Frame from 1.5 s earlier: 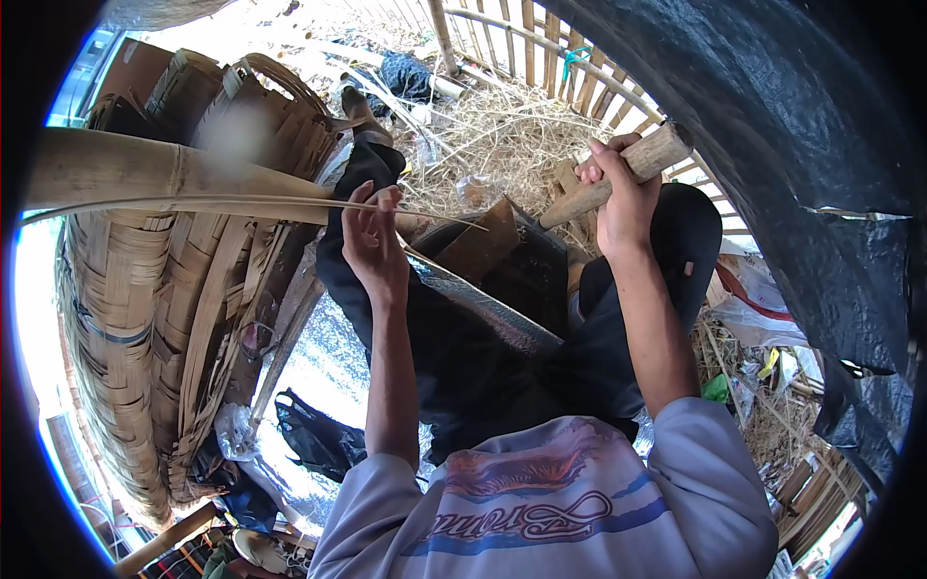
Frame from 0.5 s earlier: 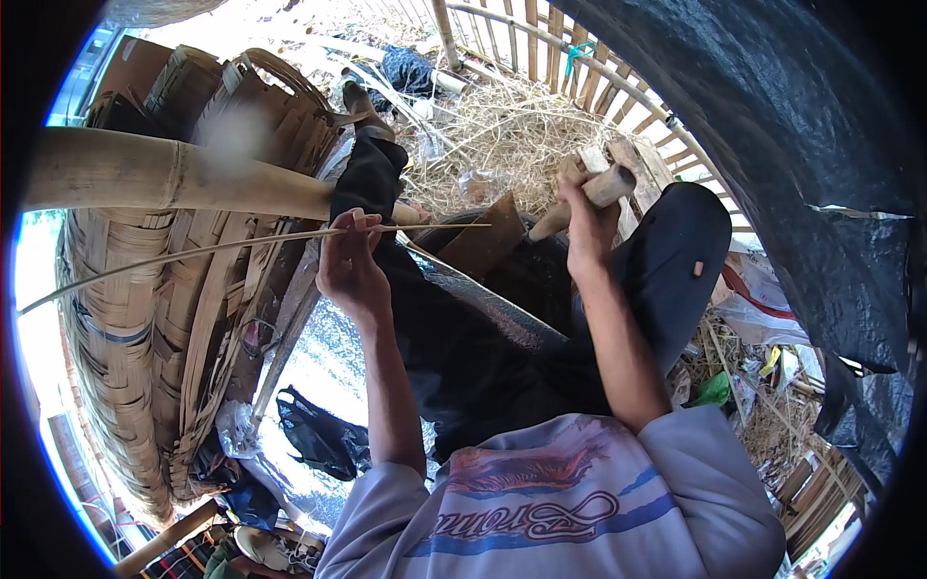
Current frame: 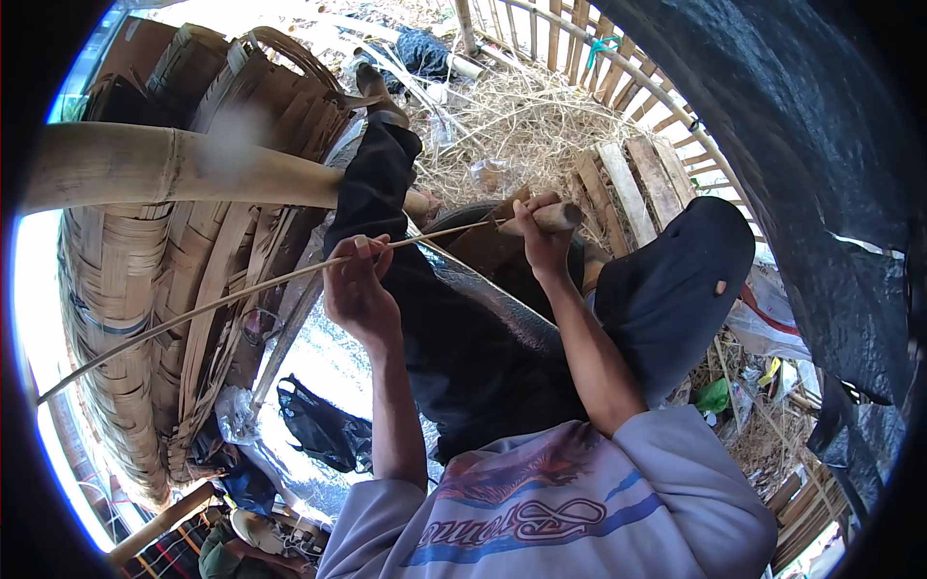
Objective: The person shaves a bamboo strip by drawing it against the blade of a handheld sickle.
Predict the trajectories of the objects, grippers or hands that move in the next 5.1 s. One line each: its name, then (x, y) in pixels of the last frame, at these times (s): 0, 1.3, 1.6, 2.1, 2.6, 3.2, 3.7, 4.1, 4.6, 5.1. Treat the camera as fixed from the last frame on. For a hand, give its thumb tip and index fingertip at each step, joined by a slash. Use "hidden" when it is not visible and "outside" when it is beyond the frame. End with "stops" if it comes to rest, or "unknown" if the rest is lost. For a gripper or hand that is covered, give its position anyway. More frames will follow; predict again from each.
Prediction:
long thin bamboo strip: (275, 281) (278, 322) (277, 325) (279, 325) (280, 326) (279, 335) stops
left hand: (360, 244)/(363, 235) (335, 288)/(336, 280) (334, 289)/(342, 283) (348, 282)/(354, 275) (341, 287)/(343, 279) (345, 289)/(345, 282) (352, 288)/(353, 281) (344, 292)/(346, 283) (347, 299)/(348, 292) (358, 288)/(358, 280)
right hand: (515, 206)/(528, 212) (513, 209)/(523, 217) (511, 210)/(522, 219) (512, 219)/(521, 225) (515, 214)/(528, 220) (504, 215)/(513, 222) (511, 216)/(521, 224) (516, 207)/(527, 214) (505, 213)/(515, 220) (512, 211)/(523, 217)

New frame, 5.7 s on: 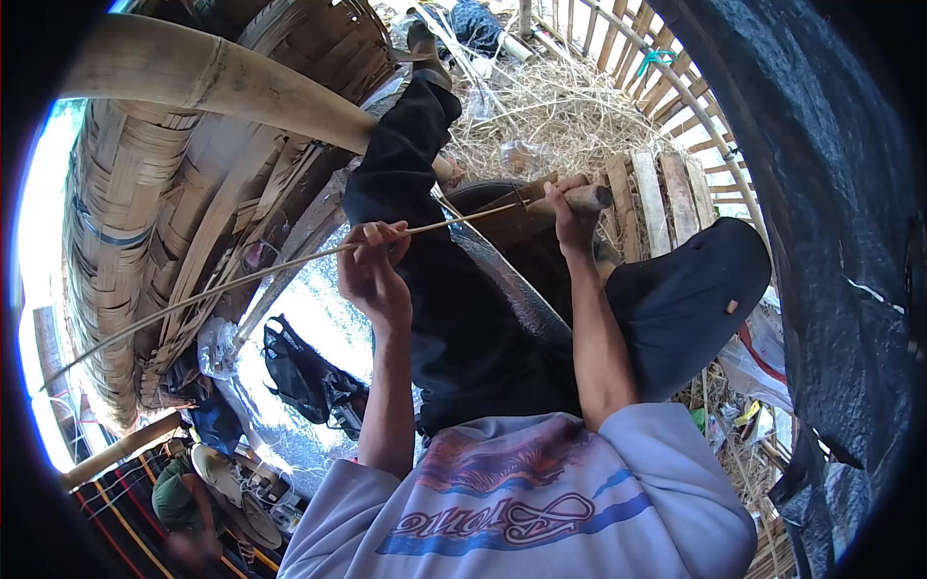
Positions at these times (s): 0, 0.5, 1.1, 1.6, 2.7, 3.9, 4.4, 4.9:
long thin bamboo strip: (287, 265) (286, 265) (288, 261) (289, 262) (288, 255) (287, 218) (269, 110) (281, 183)
left hand: (372, 230)/(377, 223) (378, 228)/(382, 220) (377, 232)/(380, 224) (381, 233)/(385, 225) (386, 222)/(385, 215) (406, 191)/(406, 186) (406, 138)/(410, 135) (405, 185)/(408, 178)
right hand: (548, 186)/(558, 195) (547, 188)/(555, 196) (545, 191)/(554, 200) (540, 187)/(549, 194) (554, 188)/(562, 197) (529, 203)/(539, 208) (565, 193)/(570, 194) (562, 206)/(566, 205)

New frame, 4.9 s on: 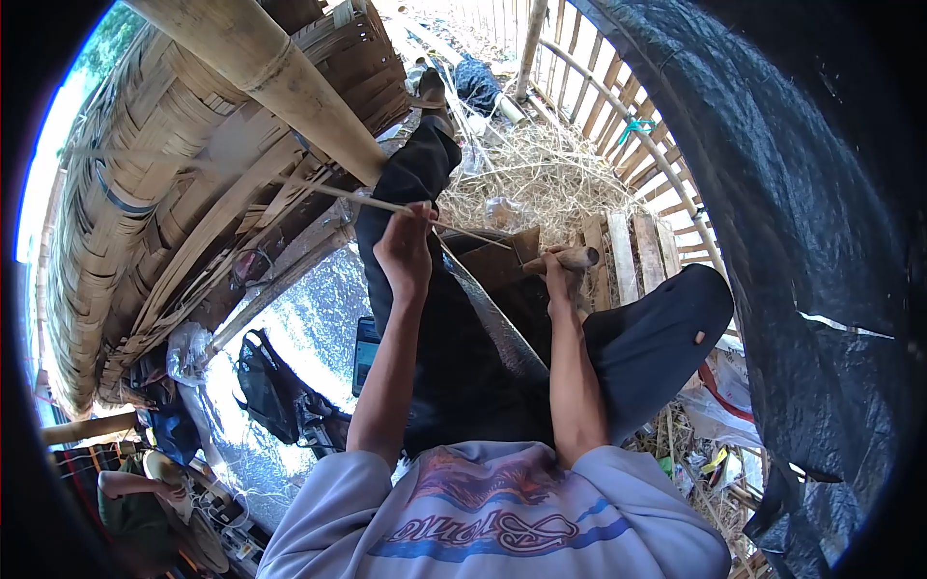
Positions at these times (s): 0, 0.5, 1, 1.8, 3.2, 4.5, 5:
long thin bamboo strip: (311, 187) (306, 228) (311, 267) (321, 288) (320, 294) (315, 234) (316, 242)
left hand: (422, 210)/(424, 205) (424, 228)/(423, 223) (419, 243)/(418, 240) (424, 252)/(421, 249) (425, 253)/(424, 253) (436, 226)/(433, 224) (433, 229)/(431, 228)
right hand: (546, 252)/(549, 252) (544, 254)/(551, 250) (533, 253)/(539, 249) (529, 254)/(535, 251) (524, 258)/(530, 254) stops

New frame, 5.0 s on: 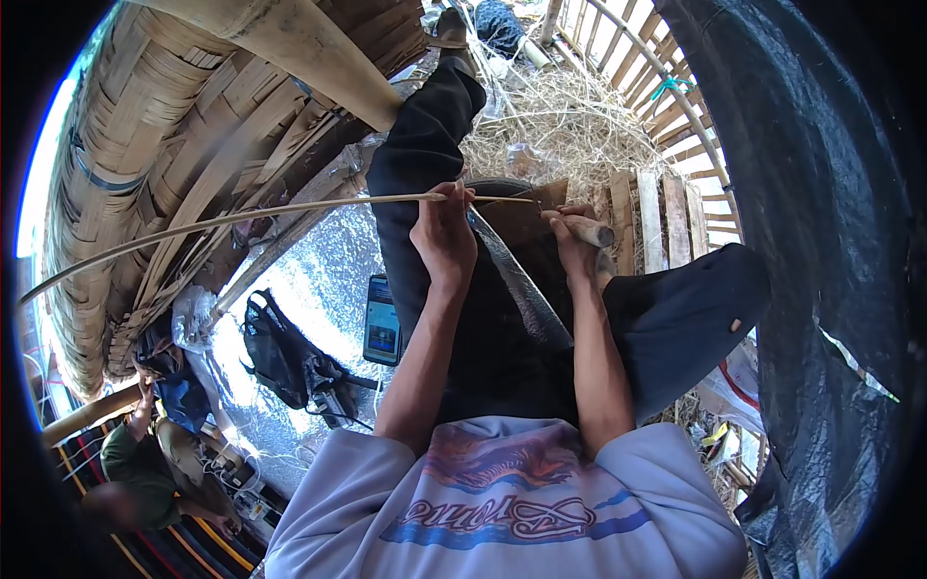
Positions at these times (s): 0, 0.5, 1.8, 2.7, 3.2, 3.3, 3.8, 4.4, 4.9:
long thin bamboo strip: (319, 206) (319, 204) (327, 209) (327, 205) (333, 214) (328, 221) (333, 232) (328, 228) (335, 223)

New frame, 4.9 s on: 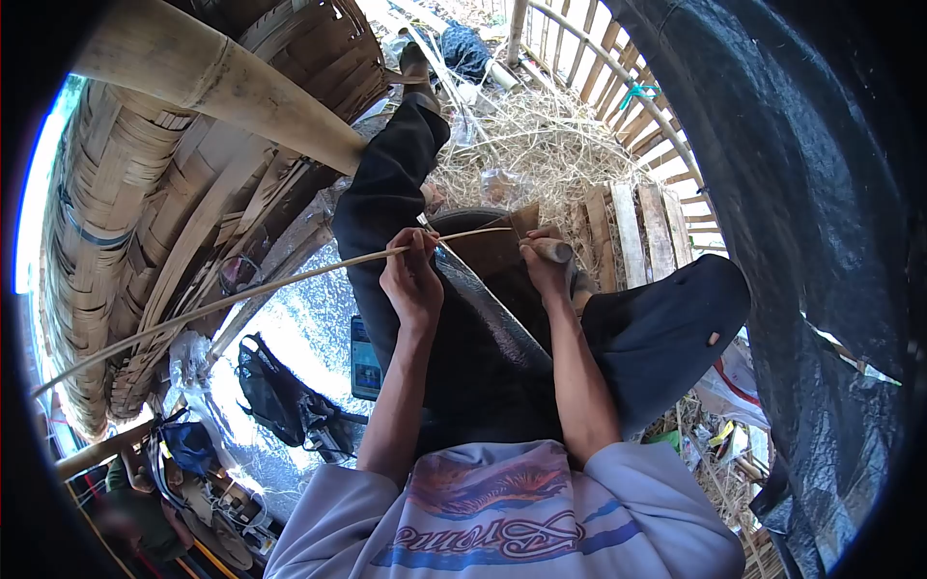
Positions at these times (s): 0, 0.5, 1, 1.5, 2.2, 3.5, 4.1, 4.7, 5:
long thin bamboo strip: (304, 275) (304, 279) (294, 254) (291, 240) (295, 241) (304, 237) (303, 248) (301, 252) (300, 241)

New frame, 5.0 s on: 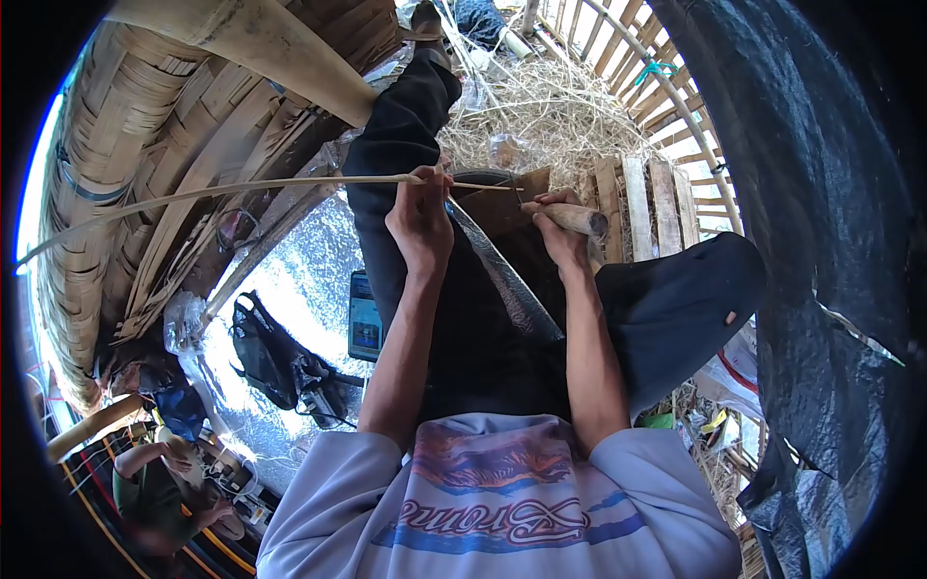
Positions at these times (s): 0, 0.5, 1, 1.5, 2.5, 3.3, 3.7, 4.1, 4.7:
long thin bamboo strip: (304, 181) (304, 193) (305, 182) (303, 198) (301, 182) (305, 183) (304, 197) (313, 203) (324, 199)
wooden-handled sickle: (550, 213) (546, 214) (552, 208) (548, 211) (540, 212) (544, 220) (543, 214) (531, 217) (540, 214)

